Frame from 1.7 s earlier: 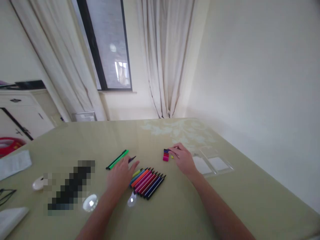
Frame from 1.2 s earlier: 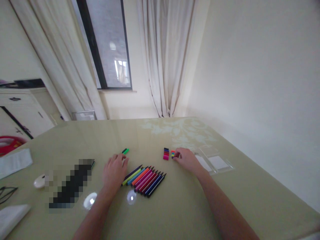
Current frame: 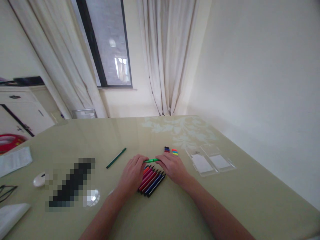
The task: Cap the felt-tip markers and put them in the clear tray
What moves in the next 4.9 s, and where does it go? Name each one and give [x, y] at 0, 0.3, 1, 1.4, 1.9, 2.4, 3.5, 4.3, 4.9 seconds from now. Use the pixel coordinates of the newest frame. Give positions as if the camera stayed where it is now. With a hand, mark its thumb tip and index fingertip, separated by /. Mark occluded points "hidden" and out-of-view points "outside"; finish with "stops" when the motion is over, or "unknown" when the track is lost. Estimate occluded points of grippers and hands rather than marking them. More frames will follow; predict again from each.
light green marker: [149, 161] [145, 165] [143, 169] [128, 163] [131, 171] stops
dark green marker: [117, 158] [117, 158] [117, 158] [117, 158] [120, 154] [145, 160] [124, 161] [129, 163] [133, 163]
light green cap: [156, 160] [152, 164] [150, 167] [170, 148] [174, 156] hidden [175, 158] stops
dark green cap: [125, 150] [125, 150] [125, 150] [125, 150] [124, 150] [153, 156] [177, 152] [177, 161] [177, 160]
left hand: [145, 163]/[149, 162] [150, 165]/[145, 168] [152, 167]/[141, 174] [138, 158]/[129, 166] [127, 157]/[124, 162] [140, 159]/[141, 159] [125, 157]/[121, 165] [127, 159]/[124, 165] [131, 159]/[128, 166]
right hand: [156, 162]/[156, 160] [153, 167]/[153, 165] [154, 168]/[150, 166] [169, 150]/[168, 148] [177, 159]/[176, 159] [159, 161]/[157, 150] [176, 153]/[173, 152] [181, 163]/[178, 161] [178, 160]/[179, 159]

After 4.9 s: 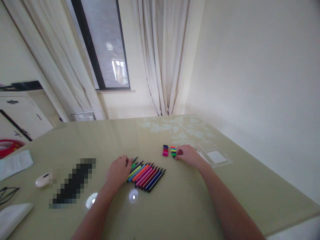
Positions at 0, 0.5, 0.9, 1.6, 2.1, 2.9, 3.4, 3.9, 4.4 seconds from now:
light green marker: [133, 167] [121, 177] [121, 176] [116, 162] [112, 162] [113, 160] [116, 158] stops
dark green marker: [133, 161] hidden hidden hidden hidden [118, 154] stops
navy marker: [154, 179] [156, 178] [154, 175] [141, 163] [141, 163] [141, 163] [138, 164] [135, 165] [132, 167]
black marker: [157, 181] [157, 181] [156, 177] [143, 165] [140, 163] [142, 165] [145, 163] [148, 161] [150, 161]
black cap: [166, 145] [166, 145] [166, 145] [160, 145] [157, 144] [157, 144] [157, 141] [156, 137] [166, 151]
navy cap: [166, 147] [166, 147] [166, 147] [161, 147] [158, 147] stops
dark green cap: [175, 157] [175, 156] [166, 153] stops
left hand: [131, 159]/[128, 165] [154, 168]/[140, 156] [158, 175]/[141, 159] [145, 165]/[134, 150] [141, 161]/[133, 149] [144, 162]/[135, 151] [144, 164]/[141, 162] [148, 162]/[147, 162] [151, 162]/[152, 159]
right hand: [177, 158]/[178, 157] [174, 155]/[178, 155] [174, 144]/[176, 145] [159, 153]/[160, 143] [163, 147]/[160, 138] [163, 149]/[160, 145] [157, 140]/[156, 143] [155, 137]/[155, 139] [167, 151]/[164, 149]

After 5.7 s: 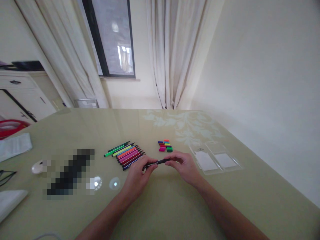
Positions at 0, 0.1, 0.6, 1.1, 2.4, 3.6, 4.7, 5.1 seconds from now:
brown marker: [133, 160] [133, 160] [133, 160] [133, 160] [133, 160] [133, 160] [141, 157] [144, 158]
navy marker: [133, 164] [133, 164] [133, 164] [139, 158] [152, 157] [158, 164] [155, 179] [155, 179]
black marker: [156, 163] [157, 163] [160, 179] [158, 182] stops
black cap: [165, 161] [165, 161] [169, 177] stops
navy cap: [161, 142] [161, 142] [161, 142] [161, 142] [169, 152] [165, 162] [166, 177] [166, 177]
brown cap: [162, 145] [162, 145] [162, 145] [162, 145] [162, 145] [162, 145] [162, 156] [162, 161]
left hand: [156, 163]/[157, 163] [156, 164]/[157, 163] [159, 181]/[160, 180] [139, 154]/[138, 156] [152, 159]/[154, 157] [157, 166]/[157, 168] [138, 156]/[138, 158] [142, 158]/[142, 159]
right hand: [165, 161]/[164, 159] [164, 162]/[163, 160] [168, 153]/[164, 148] [168, 150]/[167, 142] [168, 153]/[167, 150] [163, 163]/[163, 161] [153, 155]/[155, 147] [162, 158]/[160, 161]

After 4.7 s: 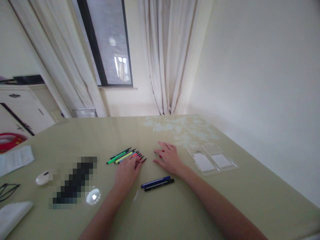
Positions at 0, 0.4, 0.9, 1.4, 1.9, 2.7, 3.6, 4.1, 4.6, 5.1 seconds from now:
red marker: [133, 164] [133, 164] [133, 164] [133, 164] [133, 164] hidden [147, 161] [153, 163] [157, 167] [157, 177]
brown marker: [142, 162] [145, 163] [155, 161] [157, 164] [160, 165] [154, 178] stops
brown cap: [162, 160] [162, 164] [165, 158] [163, 163] [165, 164] [163, 178] stops
red cap: [163, 153] [163, 153] [163, 153] [163, 153] [163, 153] hidden [162, 157] [161, 160] [162, 166] [162, 176]
left hand: [139, 162]/[139, 164] [143, 163]/[143, 165] [152, 164]/[153, 165] [155, 167]/[156, 168] [157, 167]/[157, 169] [147, 162]/[146, 166] [147, 161]/[146, 162] [152, 164]/[151, 165] [156, 166]/[158, 167] [155, 175]/[154, 177]
right hand: [154, 160]/[155, 152] [163, 162]/[160, 165] [167, 159]/[164, 157] [163, 163]/[161, 162] [164, 164]/[162, 164] [163, 158]/[162, 151] [163, 158]/[160, 158] [162, 160]/[159, 159] [161, 163]/[161, 165] [165, 158]/[161, 156]

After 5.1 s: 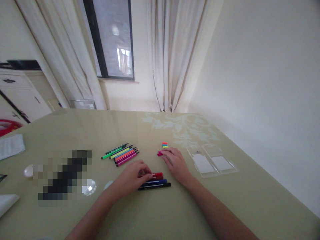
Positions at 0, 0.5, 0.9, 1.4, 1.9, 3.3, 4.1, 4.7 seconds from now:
pink marker: [126, 157] hidden hidden hidden hidden [132, 158] [152, 162] [154, 163]
magenta marker: [127, 159] [132, 155] [131, 158] [144, 155] [148, 158] [149, 174] stops
magenta cap: [161, 152] [161, 152] [161, 152] [163, 154] [162, 155] [157, 171] stops
pink cap: [160, 155] [161, 157] [161, 159] hidden hidden [161, 157] [160, 160] [160, 162]
left hand: [152, 173]/[151, 176] [126, 155]/[126, 156] [125, 155]/[126, 157] [141, 155]/[141, 155] [146, 160]/[147, 159] [132, 157]/[131, 158] [148, 163]/[147, 163] [151, 163]/[151, 165]
right hand: [163, 156]/[160, 154] [162, 158]/[160, 156] [162, 158]/[160, 158] [163, 155]/[161, 153] [164, 156]/[161, 154] [162, 157]/[161, 157] [160, 160]/[159, 159] [160, 162]/[159, 161]

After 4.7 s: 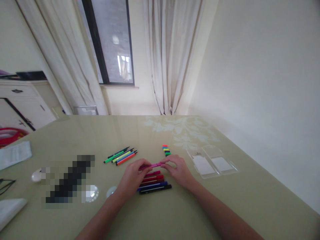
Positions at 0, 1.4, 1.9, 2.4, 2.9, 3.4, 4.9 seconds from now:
light blue marker: [126, 157] [126, 157] [126, 157] [126, 157] [126, 157] [126, 157] [133, 157]
orange marker: [126, 159] [134, 159] [147, 161] [152, 162] [150, 163] [148, 170] [148, 170]
pink marker: [154, 165] [148, 172] stops
pink cap: [160, 164] [157, 170] stops
orange cap: [165, 146] [163, 159] [163, 156] [160, 160] [160, 161] [157, 168] [157, 168]
light blue cap: [165, 148] [165, 148] [165, 148] [165, 148] [165, 148] [165, 148] [158, 155]
left hand: [151, 166]/[151, 167] [131, 159]/[132, 160] [147, 161]/[147, 161] [150, 163]/[151, 163] [148, 163]/[149, 163] [143, 162]/[143, 165] [130, 158]/[129, 157]
right hand: [160, 164]/[159, 164] [165, 158]/[163, 159] [164, 157]/[161, 155] [164, 160]/[159, 159] [168, 154]/[164, 152] [172, 156]/[167, 152] [161, 159]/[158, 154]

